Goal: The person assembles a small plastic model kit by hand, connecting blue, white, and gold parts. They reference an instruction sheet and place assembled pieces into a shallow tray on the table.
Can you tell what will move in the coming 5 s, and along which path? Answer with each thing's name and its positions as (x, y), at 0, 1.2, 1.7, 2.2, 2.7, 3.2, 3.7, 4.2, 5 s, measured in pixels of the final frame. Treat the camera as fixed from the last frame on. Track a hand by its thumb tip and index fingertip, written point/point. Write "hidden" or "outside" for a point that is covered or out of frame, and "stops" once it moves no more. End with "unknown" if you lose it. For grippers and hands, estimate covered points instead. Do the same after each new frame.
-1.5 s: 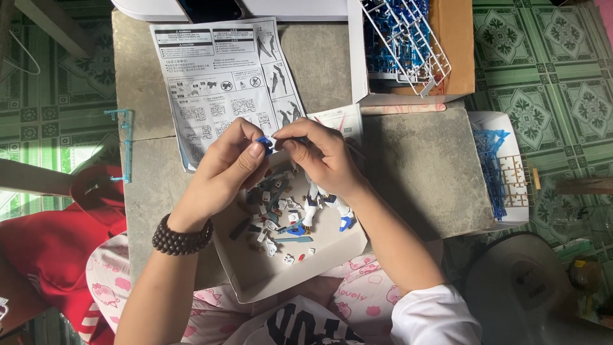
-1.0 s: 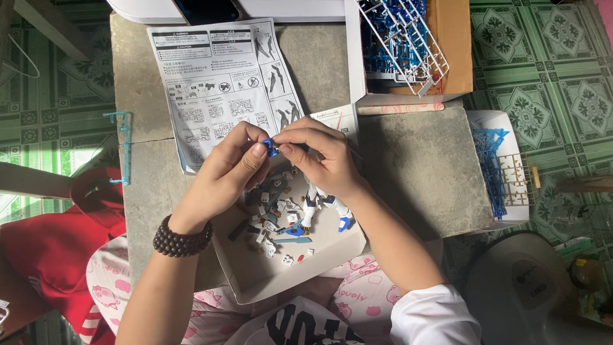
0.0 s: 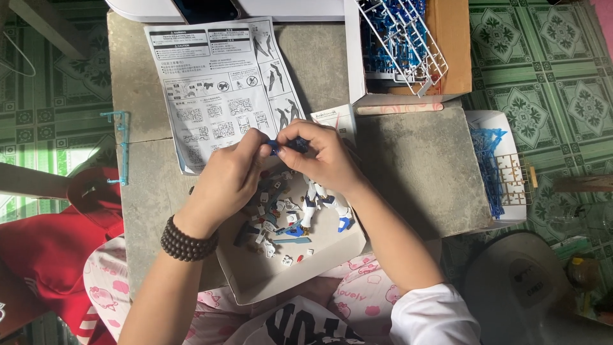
small blue plastic part: (272, 147) (275, 146) (283, 158) (285, 159) (287, 156) (284, 158) (282, 156) (280, 157) (282, 165)
dark blue model section: (298, 145) (298, 148) (307, 157) (307, 156) (307, 154) (305, 155) (303, 155) (302, 155) hidden
left hand: (267, 147)/(265, 150) (271, 155)/(267, 143) (283, 163)/(275, 158) (289, 167)/(280, 158) (287, 162)/(282, 153) (274, 161)/(280, 165) (275, 163)/(274, 161) (281, 162)/(275, 148) (279, 176)/(276, 163)
right hand: (280, 150)/(277, 149) (281, 150)/(276, 141) (288, 161)/(288, 161) (290, 158)/(288, 162) (292, 158)/(288, 160) (294, 159)/(286, 156) (287, 164)/(278, 148) (285, 162)/(281, 153) (284, 168)/(281, 164)

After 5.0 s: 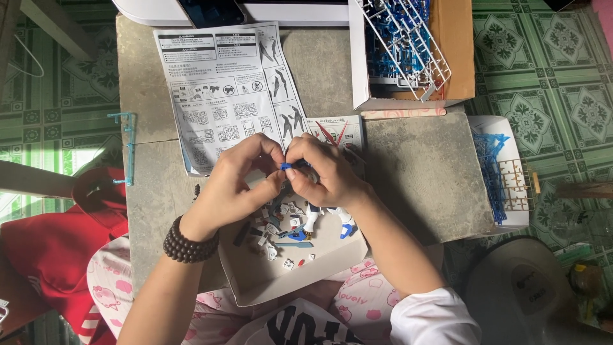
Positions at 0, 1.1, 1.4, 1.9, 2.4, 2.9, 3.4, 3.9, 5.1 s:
small blue plastic part: (285, 167) (289, 168) (293, 171) (288, 165) (284, 158) (284, 155) (287, 155) (282, 154) (285, 160)
left hand: (282, 178)/(279, 165) (280, 171)/(282, 167) (278, 178)/(288, 162) (289, 176)/(287, 151) (274, 158)/(283, 154) (284, 164)/(283, 138) (285, 167)/(283, 144) (277, 160)/(279, 150) (280, 169)/(282, 152)
right hand: (288, 169)/(285, 166) (291, 171)/(293, 170) (296, 169)/(295, 164) (303, 166)/(290, 154) (285, 167)/(283, 150) (288, 165)/(286, 153) (294, 158)/(294, 175) (288, 158)/(277, 141) (292, 162)/(287, 154)

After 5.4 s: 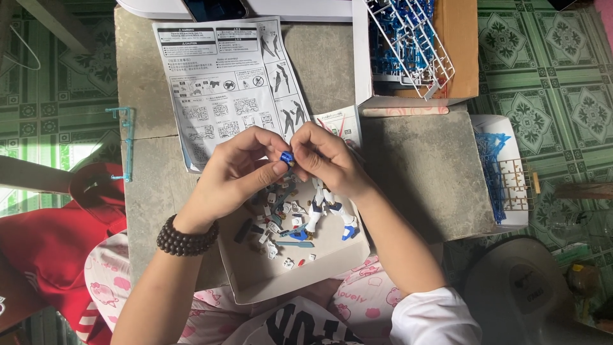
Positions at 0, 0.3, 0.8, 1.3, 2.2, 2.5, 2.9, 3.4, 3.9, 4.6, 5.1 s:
small blue plastic part: (287, 158) (289, 159) (290, 174) (287, 188) (284, 167) (282, 159) (284, 160) (283, 153) (284, 162) (282, 154) (283, 165)
dark blue model section: hidden hidden hidden hidden hidden (329, 163) (324, 160) (318, 162) (311, 171) (316, 172) (320, 174)
left hand: (282, 169)/(285, 151) (280, 165)/(286, 150) (296, 185)/(287, 170) (297, 193)/(288, 181) (288, 180)/(279, 169) (286, 175)/(275, 161) (290, 175)/(278, 162) (283, 167)/(277, 154) (281, 170)/(277, 159) (280, 165)/(274, 153) (284, 172)/(280, 163)
right hand: (294, 151)/(290, 158) (297, 147)/(292, 158) (295, 169)/(290, 164) (293, 180)/(290, 173) (305, 156)/(298, 152) (293, 169)/(293, 156) (293, 167)/(290, 158) (291, 161)/(280, 142) (286, 166)/(287, 165) (293, 154)/(277, 143) (288, 167)/(289, 173)

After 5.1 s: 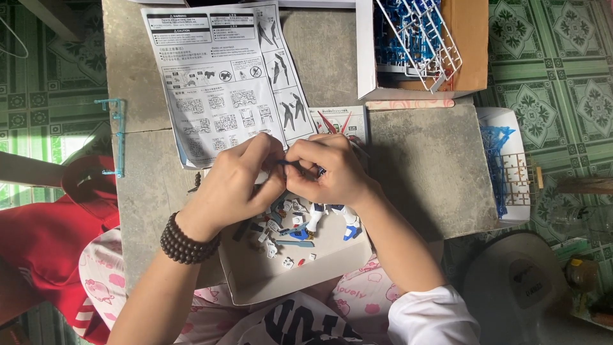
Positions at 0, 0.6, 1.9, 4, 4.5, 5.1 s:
dark blue model section: (320, 172) (320, 167) (328, 151) hidden hidden hidden
white model leg assembly: (329, 212) (329, 212) (329, 212) (329, 212) (329, 212) (307, 200)
left hand: (283, 170)/(278, 160) (280, 172)/(284, 161) (289, 190)/(287, 186) (237, 200)/(225, 200) (221, 231)/(215, 214) (214, 258)/(208, 236)
right hand: (287, 164)/(287, 171) (292, 166)/(292, 171) (338, 100)/(293, 115) (477, 290)/(477, 279) unknown

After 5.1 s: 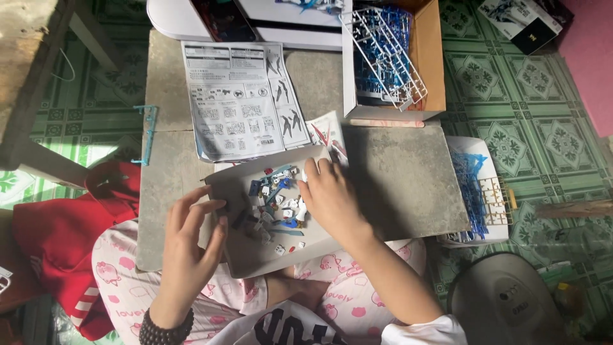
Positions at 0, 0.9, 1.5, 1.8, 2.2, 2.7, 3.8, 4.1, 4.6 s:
white model leg assembly: (304, 196) (296, 210) (290, 219) (302, 226) (285, 225) (283, 234) hidden hidden hidden
blue model foot piece: hidden (256, 223) (267, 223) (169, 205) (223, 219) (267, 225) (284, 247) (270, 249) (272, 237)
left hand: (225, 224)/(223, 206) (264, 233)/(261, 215) (276, 228)/(276, 223) (174, 206)/(189, 199) (232, 223)/(241, 212) (274, 236)/(271, 223) (283, 251)/(280, 258) (287, 252)/(281, 267) (287, 241)/(286, 262)
right hand: (304, 182)/(310, 163) (305, 203)/(308, 188) (285, 228)/(292, 225) (311, 219)/(308, 214) (286, 232)/(279, 213) (276, 240)/(279, 215) (282, 260)/(305, 263) (280, 262)/(292, 264) (295, 252)/(290, 265)

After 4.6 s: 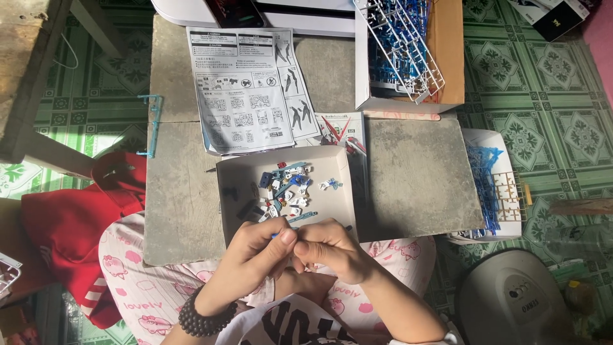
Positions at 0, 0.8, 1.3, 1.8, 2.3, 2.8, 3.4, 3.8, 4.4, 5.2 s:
white model leg assembly: hidden (303, 257) hidden hidden hidden (320, 232) (320, 232) (320, 232) (320, 232) hidden
blue model foot piece: (276, 235) (284, 229) (290, 225) (290, 225) (290, 225) (290, 225) (290, 225) (290, 225) (290, 225) hidden
small gold joint piece: hidden hidden hidden hidden (300, 258) (314, 271) (303, 264) (300, 259) (299, 264) hidden
left hand: (291, 238)/(291, 260) (277, 232)/(283, 225) (294, 245)/(280, 261) (296, 241)/(292, 267) (313, 281)/(298, 254) (325, 284)/(304, 269) (310, 280)/(303, 258) (303, 274)/(304, 247) (308, 275)/(287, 279) (301, 232)/(302, 254)
right hand: (301, 250)/(295, 263) (297, 246)/(302, 251) (288, 267)/(308, 273) (303, 260)/(314, 278) (307, 261)/(307, 279) (320, 270)/(308, 278) (317, 271)/(309, 284) (308, 270)/(308, 282) (309, 266)/(309, 284) (318, 238)/(325, 262)

